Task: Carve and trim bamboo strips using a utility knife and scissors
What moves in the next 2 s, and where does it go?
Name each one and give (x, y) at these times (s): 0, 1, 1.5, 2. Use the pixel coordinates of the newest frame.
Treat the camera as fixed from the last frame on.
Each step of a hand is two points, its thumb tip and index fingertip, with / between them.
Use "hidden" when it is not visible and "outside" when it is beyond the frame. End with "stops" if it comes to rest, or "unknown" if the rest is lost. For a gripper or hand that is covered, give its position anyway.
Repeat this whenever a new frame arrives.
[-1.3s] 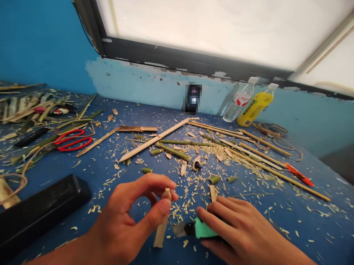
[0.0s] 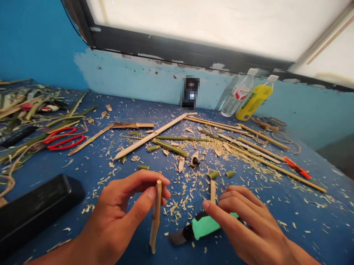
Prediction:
green and black utility knife: (204, 226) (214, 223) (207, 233) (207, 241)
short bamboo strip with tapered tip: (156, 216) (162, 213) (165, 224) (168, 236)
left hand: (157, 186)/(170, 185) (176, 204)/(177, 222) unknown
right hand: (226, 215)/(205, 207) (219, 240)/(213, 206) (212, 250)/(205, 216) outside/(193, 214)

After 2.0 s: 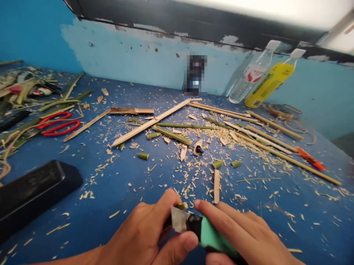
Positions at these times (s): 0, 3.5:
left hand: (199, 227)/(187, 217) (198, 229)/(168, 240)
right hand: (217, 262)/(194, 205) (205, 248)/(197, 208)

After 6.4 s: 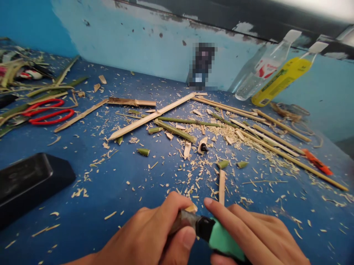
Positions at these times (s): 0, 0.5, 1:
right hand: (225, 258)/(207, 202) (222, 260)/(210, 206) (221, 256)/(213, 210)

